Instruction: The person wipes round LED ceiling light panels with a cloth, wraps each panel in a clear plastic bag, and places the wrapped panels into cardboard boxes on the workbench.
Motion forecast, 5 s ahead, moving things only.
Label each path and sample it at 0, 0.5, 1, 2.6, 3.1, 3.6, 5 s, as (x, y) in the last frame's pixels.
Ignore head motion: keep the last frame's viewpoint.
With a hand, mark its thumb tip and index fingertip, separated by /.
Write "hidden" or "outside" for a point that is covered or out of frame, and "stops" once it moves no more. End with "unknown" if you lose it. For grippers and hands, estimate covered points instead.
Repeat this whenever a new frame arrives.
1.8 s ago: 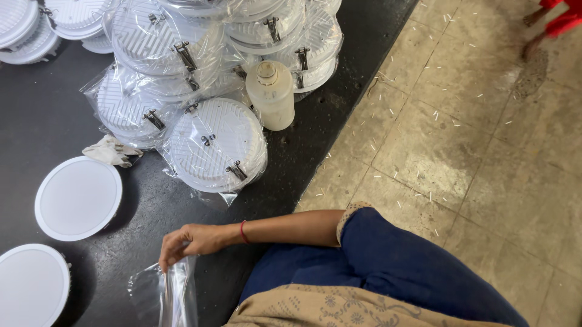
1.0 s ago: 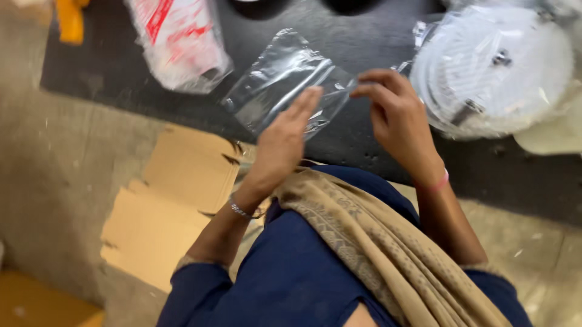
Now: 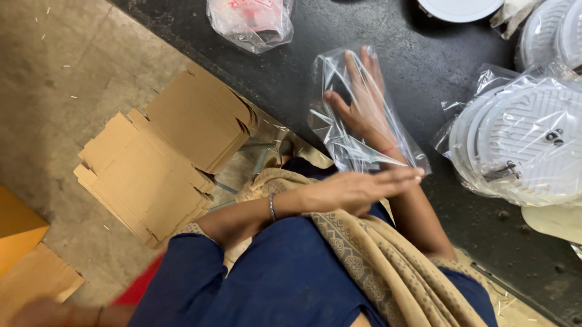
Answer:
round white LED panel: outside outside outside (431, 7) (395, 120) (361, 97) (354, 74)
clear plastic bag: (364, 114) (347, 82) (303, 50) (314, 36) (325, 42) (334, 61) (363, 86)
left hand: (360, 191)/(416, 173) (299, 29)/(293, 30) (309, 74)/(290, 2) (330, 72)/(347, 56) (345, 89)/(370, 62) (364, 130)/(403, 99) (309, 111)/(342, 81)
right hand: (326, 98)/(350, 56) (300, 96)/(325, 32) (305, 108)/(329, 52) outside (452, 141)/(443, 133) (408, 121)/(399, 113) (402, 99)/(397, 92)

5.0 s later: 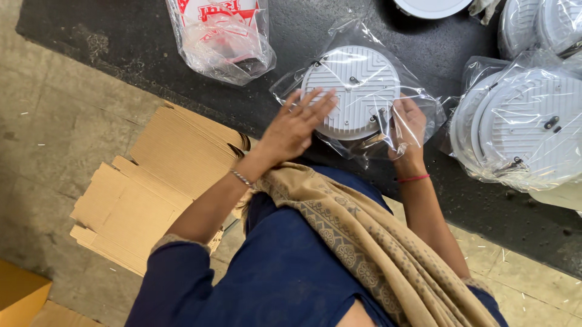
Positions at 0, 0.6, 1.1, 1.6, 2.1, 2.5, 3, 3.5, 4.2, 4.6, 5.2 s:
round white LED panel: (350, 92) (370, 79) (352, 136) (363, 144) (371, 150) (369, 143) (367, 148) (356, 148) (375, 152) (374, 156) outside
clear plastic bag: (356, 95) (391, 76) (364, 112) (373, 136) (378, 143) (375, 141) (372, 145) (358, 145) (372, 149) (373, 151) outside
left hand: (307, 130)/(337, 99) (340, 98)/(349, 68) (335, 117)/(340, 100) (363, 107)/(359, 100) (373, 114)/(371, 98) (401, 199)/(388, 122) (396, 127)/(381, 117) (376, 114)/(383, 111) (356, 122)/(370, 112) (373, 105)/(385, 68) (319, 82)/(321, 64)
right hand: (396, 100)/(389, 93) (446, 90)/(485, 54) (395, 113)/(378, 103) (385, 125)/(378, 106) (379, 121)/(377, 85) (381, 109)/(387, 89) (383, 110)/(390, 96) (380, 108)/(387, 102) (376, 124)/(384, 116) (373, 145)/(392, 129) outside

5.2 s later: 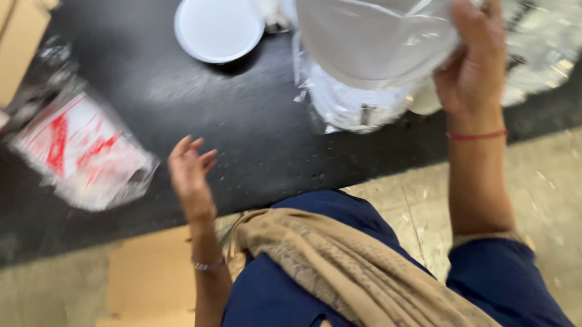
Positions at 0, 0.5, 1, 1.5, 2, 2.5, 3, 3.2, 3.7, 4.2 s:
round white LED panel: (377, 32) (278, 141) (231, 74) (211, 20) (207, 23) stops
round white LED panel: (219, 25) (219, 27) (192, 27) (218, 140) (212, 137) stops
clear plastic bag: (377, 35) (273, 139) (229, 75) (212, 22) (207, 24) stops
crumpled white cloth: (276, 14) (276, 14) (276, 14) (276, 14) (256, 7) (271, 45) (281, 51) stops
left hand: (189, 152)/(188, 138) (207, 44)/(196, 50) (203, 80)/(196, 73) (215, 176)/(211, 175) (206, 183)/(205, 177) (96, 199)/(88, 190) (132, 194)/(106, 179) (139, 194)/(109, 179) (130, 178)/(105, 171) (123, 175)/(105, 169)
right hand: (459, 18)/(460, 7) (335, 121)/(317, 116) (288, 82)/(277, 81) (233, 33)/(239, 24) (259, 12)/outside (230, 62)/(214, 50) (131, 173)/(118, 168) (131, 176)/(126, 166) (116, 162)/(115, 159) (111, 163)/(117, 161)

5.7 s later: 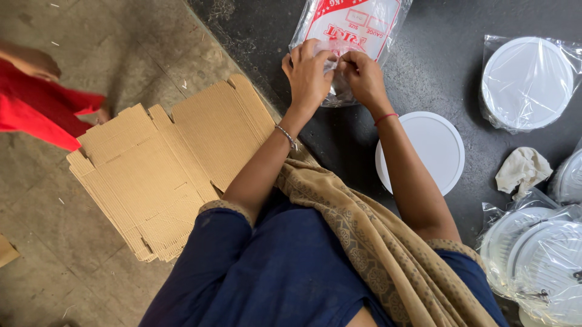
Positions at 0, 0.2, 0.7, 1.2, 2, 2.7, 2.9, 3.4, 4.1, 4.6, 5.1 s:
clear plastic bag: hidden hidden (326, 108) (459, 189) (432, 174) (437, 195) (435, 192) (443, 191) (425, 214) (461, 199) (480, 191)
left hand: (335, 73)/(332, 58) (331, 73)/(330, 57) (325, 55)/(324, 40) (315, 61)/(319, 36) (410, 111)/(403, 109) (430, 157)/(431, 150) (420, 151)/(419, 151) (433, 154)/(425, 156) (481, 187)/(467, 195) (450, 104)/(441, 123) (434, 203)/(443, 205)
right hand: (340, 64)/(341, 62) (339, 74)/(338, 72) (352, 161)/(348, 161) (557, 153)/(543, 158) (491, 181)/(504, 174) (478, 186)/(488, 181) (484, 189)/(487, 186) (504, 184)/(486, 189) (483, 210)/(479, 183) (539, 229)/(513, 212) (524, 173)/(579, 145)

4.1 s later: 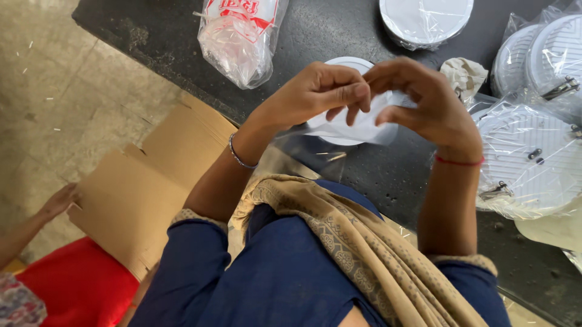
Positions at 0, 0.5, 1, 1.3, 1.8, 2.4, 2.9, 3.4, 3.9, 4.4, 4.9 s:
round white LED panel: (347, 114) (347, 114) (347, 114) (347, 114) (347, 114) (347, 114) (349, 100) (390, 111) (421, 126) (376, 129) (379, 121)
clear plastic bag: (332, 136) (363, 111) (396, 104) (373, 56) (338, 39) (326, 61) (325, 60) (333, 52) (314, 62) (317, 84) (331, 85)
left hand: (354, 86)/(356, 102) (307, 27)/(311, 47) (367, 134)/(380, 135) (357, 129)/(369, 130) (277, 42)/(270, 45) (335, 71)/(342, 36) (329, 45)/(332, 31) (324, 65)/(342, 58) (332, 72)/(352, 49) (332, 121)/(362, 94) (342, 130)/(372, 101)
right hand: (382, 112)/(375, 90) (446, 112)/(417, 106) (414, 66)/(453, 21) (372, 85)/(430, 24) (362, 91)/(414, 40) (365, 89)/(366, 72) (343, 143)/(332, 119) (417, 147)/(418, 132) (445, 179)/(445, 155) (391, 172)/(396, 145) (387, 166)/(392, 142)

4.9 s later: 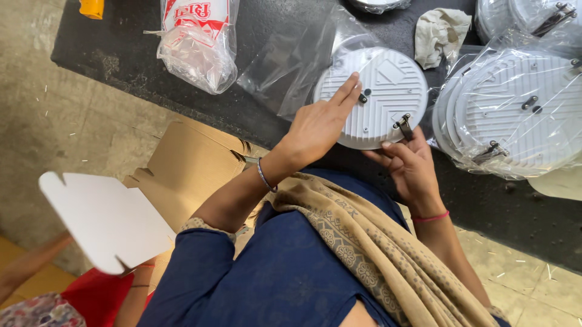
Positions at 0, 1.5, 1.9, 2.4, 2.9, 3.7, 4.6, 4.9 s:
round white LED panel: (371, 98) (355, 93) (349, 88) (343, 88) (346, 76) (349, 143) (363, 153) (370, 151)
clear plastic bag: (309, 71) (343, 86) (351, 91) (347, 91) (373, 60) (356, 126) (372, 140) (376, 140)
left hand: (332, 117)/(357, 79) (375, 152)/(413, 109) (379, 160)/(419, 129) (315, 125)/(344, 93) (331, 95)/(328, 66) (344, 113)/(344, 109) (363, 115)/(357, 97) (368, 169)/(359, 123)
right hand: (388, 146)/(391, 119) (383, 129)/(380, 117) (372, 125)/(374, 106) (364, 129)/(365, 104) (492, 112)/(518, 62) (379, 125)/(369, 106) (376, 120)/(377, 98) (380, 116)/(377, 102)

